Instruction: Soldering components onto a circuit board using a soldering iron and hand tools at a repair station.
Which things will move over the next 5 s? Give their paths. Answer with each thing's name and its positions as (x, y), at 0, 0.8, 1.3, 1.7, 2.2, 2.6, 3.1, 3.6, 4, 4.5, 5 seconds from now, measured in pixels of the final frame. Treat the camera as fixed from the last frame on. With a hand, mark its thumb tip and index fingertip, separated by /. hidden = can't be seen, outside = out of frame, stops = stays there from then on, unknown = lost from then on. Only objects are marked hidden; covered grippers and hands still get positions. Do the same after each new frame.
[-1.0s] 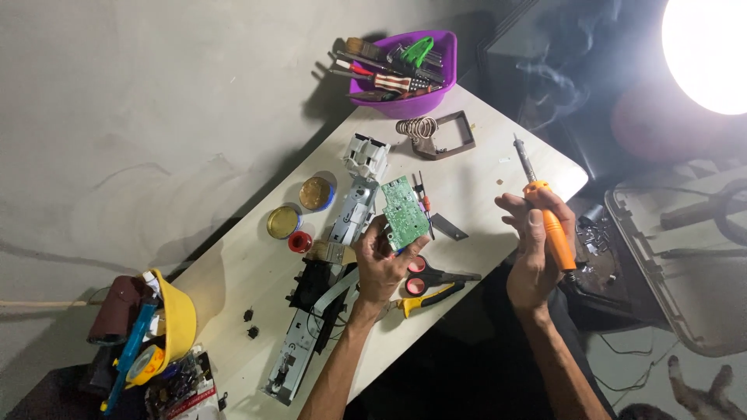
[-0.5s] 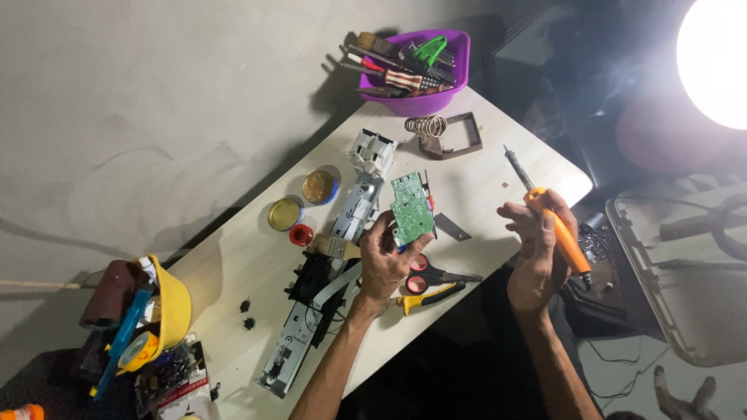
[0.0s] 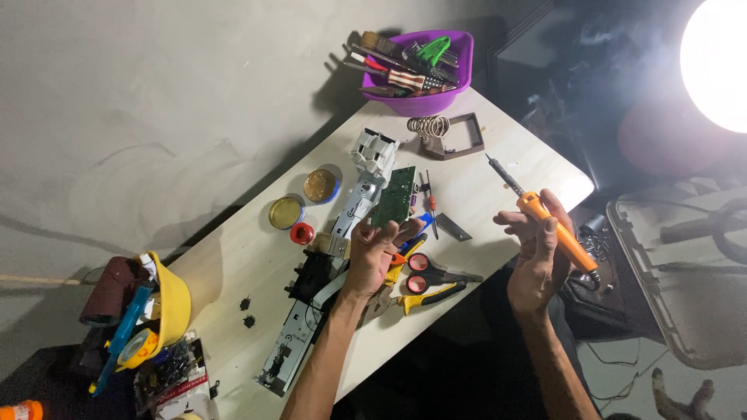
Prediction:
green circuit board: (396, 198) (390, 198) (411, 205) (411, 207) (406, 213) (410, 214) (409, 216) (412, 218) (417, 220) stops
orange-handled soldering iron: (545, 219) (543, 220) (543, 219) (544, 220) (544, 219) (545, 221) (527, 256) (530, 253) (526, 252) (488, 286) (480, 292)
left hand: (398, 226)/(397, 204) (388, 226)/(392, 212) (427, 238)/(409, 214) (423, 235)/(401, 218) (427, 241)/(405, 213) (430, 239)/(404, 215) (429, 242)/(404, 225) (428, 242)/(405, 229) (433, 243)/(411, 229) (434, 240)/(414, 226) (436, 239)/(414, 222)
right hand: (552, 224)/(547, 191) (550, 224)/(543, 192) (550, 223)/(545, 192) (551, 224)/(545, 193) (551, 223)/(546, 193) (555, 226)/(549, 195) (526, 258)/(533, 232) (540, 251)/(527, 241) (535, 245)/(526, 234) (479, 285)/(486, 276) (470, 297)/(473, 297)

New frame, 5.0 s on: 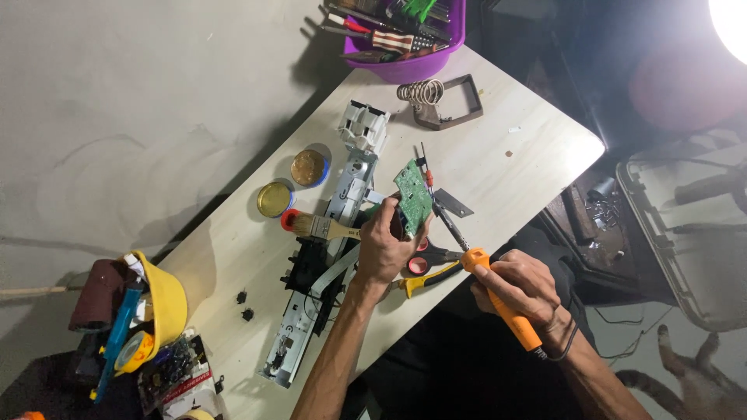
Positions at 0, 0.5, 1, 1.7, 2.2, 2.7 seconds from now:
right hand: (474, 279)/(477, 279) (471, 274)/(475, 274) (469, 271)/(472, 273) (469, 273)/(471, 273) (468, 273)/(471, 273) (467, 276)/(471, 261)

